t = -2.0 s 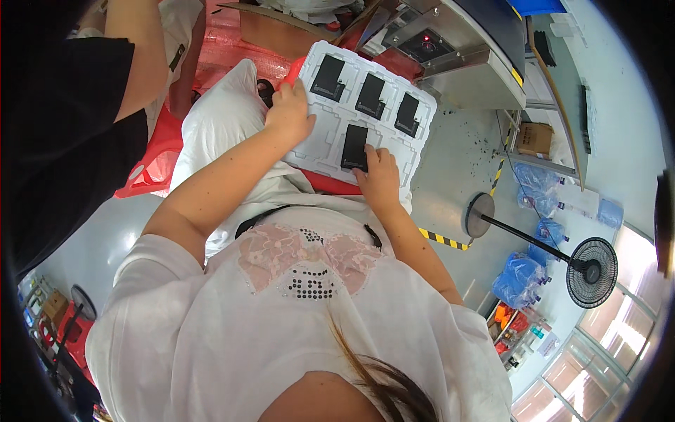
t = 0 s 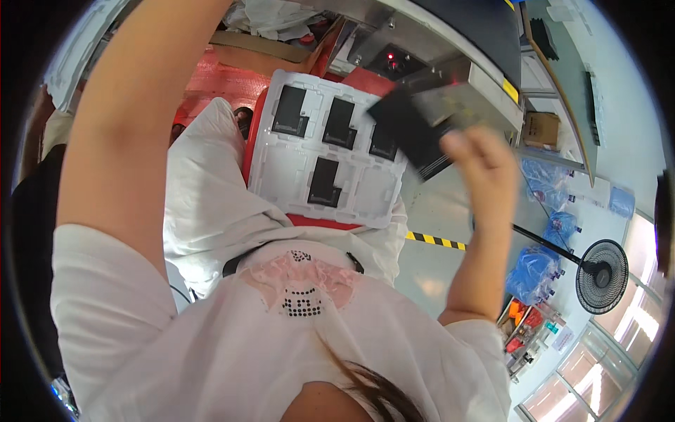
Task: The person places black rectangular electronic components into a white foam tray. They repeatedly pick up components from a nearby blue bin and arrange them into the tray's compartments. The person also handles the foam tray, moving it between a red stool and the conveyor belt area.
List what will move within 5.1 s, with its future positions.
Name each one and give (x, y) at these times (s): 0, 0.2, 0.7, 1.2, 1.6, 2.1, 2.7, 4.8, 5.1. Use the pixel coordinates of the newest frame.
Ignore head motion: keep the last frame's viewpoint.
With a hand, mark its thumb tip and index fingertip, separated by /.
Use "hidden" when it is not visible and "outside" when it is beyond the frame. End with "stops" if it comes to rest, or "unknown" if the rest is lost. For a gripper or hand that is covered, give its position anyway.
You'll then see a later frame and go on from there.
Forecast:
white compartment tray: hidden hidden hidden (252, 15) (252, 15) (349, 54) (300, 156) (317, 132) (317, 123)
black rectangular component: (411, 132) (389, 190) (374, 189) (370, 184) (356, 236) (356, 236) hidden hidden hidden
black rectangular component: hidden hidden (283, 185) (280, 183) (284, 176) (259, 227) hidden hidden hidden
right hand: (446, 136)/(462, 150) (397, 197)/(400, 209) (372, 199)/(387, 206) (370, 192)/(389, 191) (375, 156)/(404, 133) (322, 176)/(303, 156) (381, 216)/(383, 211) (320, 214)/(302, 193) (345, 194)/(356, 170)

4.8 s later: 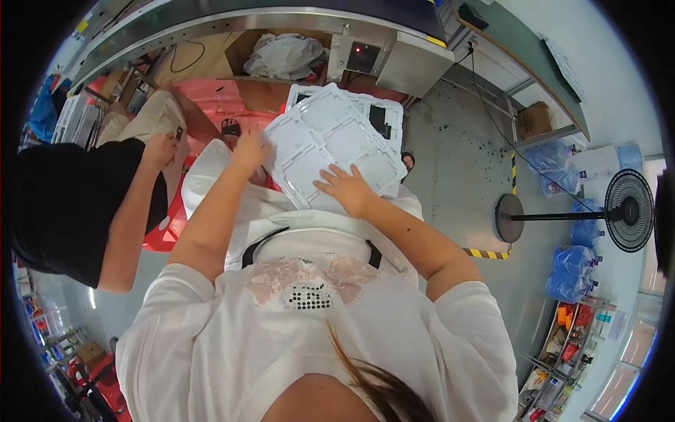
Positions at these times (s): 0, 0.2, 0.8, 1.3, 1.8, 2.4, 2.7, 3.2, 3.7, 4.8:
white compartment tray: (331, 148) (330, 141) (340, 148) (335, 159) (328, 182) (337, 175) (345, 157) (352, 148) stops
stack of black components: (472, 16) (472, 16) hidden hidden (472, 18) (489, 28) (487, 99) (332, 99) (353, 108) (376, 120)
left hand: (267, 140)/(258, 135) (250, 155)/(247, 155) (286, 149)/(277, 148) (279, 151)/(269, 149) (283, 153)/(266, 161) (285, 151)/(268, 158) (296, 144)/(289, 153) (306, 133)/(313, 141) stops
right hand: (339, 200)/(321, 180) (358, 178)/(363, 154) (387, 191)/(400, 192) (390, 198)/(398, 205) (479, 23)/(501, 32) (483, 26)/(496, 38) (490, 104)/(493, 114) (327, 103)/(342, 111) (349, 113)/(372, 120) (362, 130)/(387, 133)

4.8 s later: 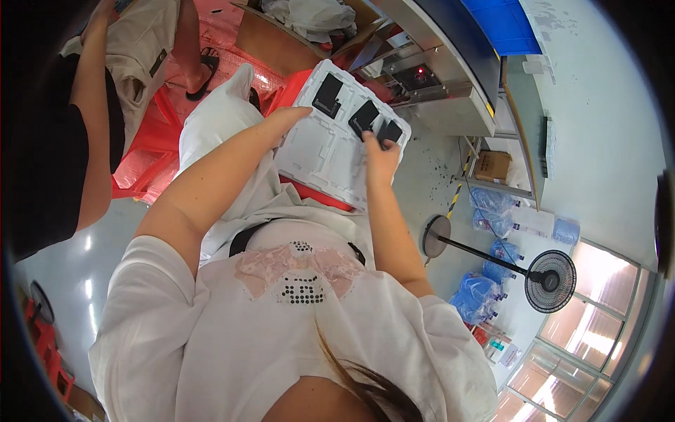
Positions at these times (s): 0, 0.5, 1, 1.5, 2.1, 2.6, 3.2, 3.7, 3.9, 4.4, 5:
stack of black components: (389, 134) (374, 128) (361, 123) (361, 124) (360, 124) (359, 125) hidden hidden hidden hidden hidden
black rectangular component: hidden (313, 139) (313, 139) (313, 139) (313, 139) (313, 139) (313, 139) (313, 142) (318, 139) (307, 146) (306, 151)
left hand: (311, 110)/(314, 121) (312, 117)/(309, 122) (318, 125)/(302, 122) (316, 123)/(300, 121) (314, 125)/(305, 122) (313, 124)/(306, 126) (312, 120)/(305, 124) (307, 113)/(306, 126) (304, 111)/(305, 124) (306, 133)/(298, 125) (306, 146)/(288, 124)
right hand: (367, 134)/(385, 143) (357, 126)/(374, 131) (364, 112)/(380, 115) (361, 108)/(381, 112) (350, 147)/(369, 151) (356, 107)/(374, 115) (363, 113)/(373, 121) (315, 139)/(330, 127) (330, 127)/(329, 118) (370, 127)/(379, 124) (390, 127)/(399, 135)

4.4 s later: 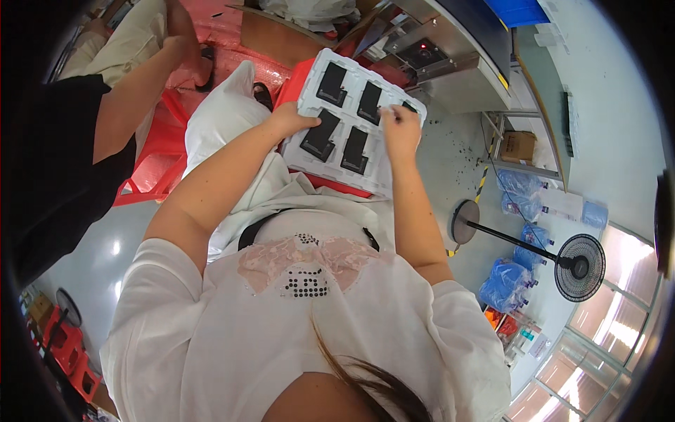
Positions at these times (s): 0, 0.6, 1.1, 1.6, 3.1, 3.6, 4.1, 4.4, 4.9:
white compartment tray: (355, 123) (359, 126) (359, 125) (359, 125) (227, 124) stops
black rectangular component: (332, 84) (332, 84) (332, 84) (332, 84) (168, 111) stops
black rectangular component: (369, 102) (369, 102) (369, 102) (369, 102) (221, 92) stops
black rectangular component: (410, 112) (410, 112) (410, 112) (410, 112) (292, 85) (284, 83) stops
black rectangular component: (320, 135) (318, 141) (311, 137) (309, 130) (170, 176) stops
black rectangular component: (354, 150) (354, 150) (354, 150) (354, 150) (223, 160) stops
black rectangular component: hidden (406, 125) (407, 154) (389, 164) (291, 148) (289, 150) stops
left hand: (317, 123)/(310, 116) (318, 135)/(299, 115) (315, 131)/(295, 112) (311, 107)/(303, 113) (162, 176)/(171, 162) (161, 177)/(171, 166) (162, 178)/(171, 165) (161, 177)/(168, 162) (159, 177)/(164, 163)
right hand: (382, 112)/(392, 108) (405, 111)/(416, 119) (404, 137)/(413, 147) (391, 173)/(402, 174) (352, 107)/(368, 116) (362, 113)/(385, 120) (367, 116)/(373, 119) (369, 117)/(378, 124) (354, 133)/(356, 129)

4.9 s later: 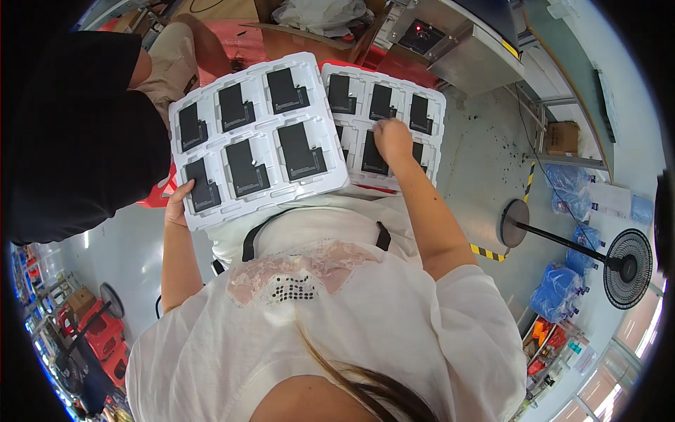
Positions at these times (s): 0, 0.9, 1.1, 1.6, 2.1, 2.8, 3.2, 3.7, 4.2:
white compartment tray: (253, 136) (251, 137) (251, 137) (248, 137) (247, 135) (375, 125) (377, 127) (376, 129) (379, 141)
black rectangular component: (193, 127) (193, 128) (193, 128) (190, 133) (189, 128) (337, 91) (342, 95) stops
black rectangular component: (235, 107) (234, 108) (235, 108) (227, 111) (229, 108) (384, 100) stops
black rectangular component: (286, 91) (286, 92) (285, 89) (277, 88) (279, 89) (428, 113) stops
black rectangular component: (201, 185) (201, 187) (202, 186) (200, 188) (196, 184) (325, 144) (331, 146) stops
black rectangular component: (247, 168) (245, 170) (246, 170) (238, 170) (237, 166) (375, 154) stops
black rectangular component: (301, 151) (300, 152) (299, 151) (290, 148) (291, 147) (420, 166) stops
left hand: (191, 183)/(196, 171) (190, 184)/(198, 175) (191, 183)/(198, 175) (190, 186)/(197, 178) (186, 183)/(193, 175) (307, 118)/(302, 128) (312, 125)/(299, 129) (314, 133)/(302, 137) (316, 149)/(305, 154)
right hand: (376, 129)/(379, 126) (338, 103)/(345, 77) (343, 101)/(348, 81) (348, 166)/(354, 163) (407, 134)/(420, 122) (440, 137)/(437, 147) (433, 147)/(433, 149) (537, 99)/(529, 106) unknown

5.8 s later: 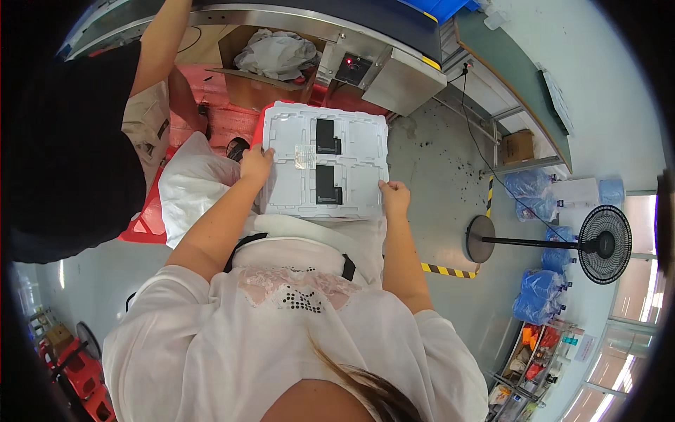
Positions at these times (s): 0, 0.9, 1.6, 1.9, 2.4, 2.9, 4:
white tray with two black components: (326, 160) (326, 170) (331, 163) (331, 166) (363, 176) (358, 179) (321, 138)
left hand: (270, 149)/(260, 151) (262, 168)/(256, 179) (261, 157)/(267, 160) (270, 163)/(278, 164) (300, 159)/(308, 158) (290, 184)/(301, 172) (246, 135)/(252, 136)
right hand: (380, 182)/(387, 184) (382, 206)/(372, 207) (385, 197)/(380, 199) (389, 202)/(378, 198) (427, 230)/(424, 222) (409, 235)/(408, 217) (397, 188)/(381, 191)

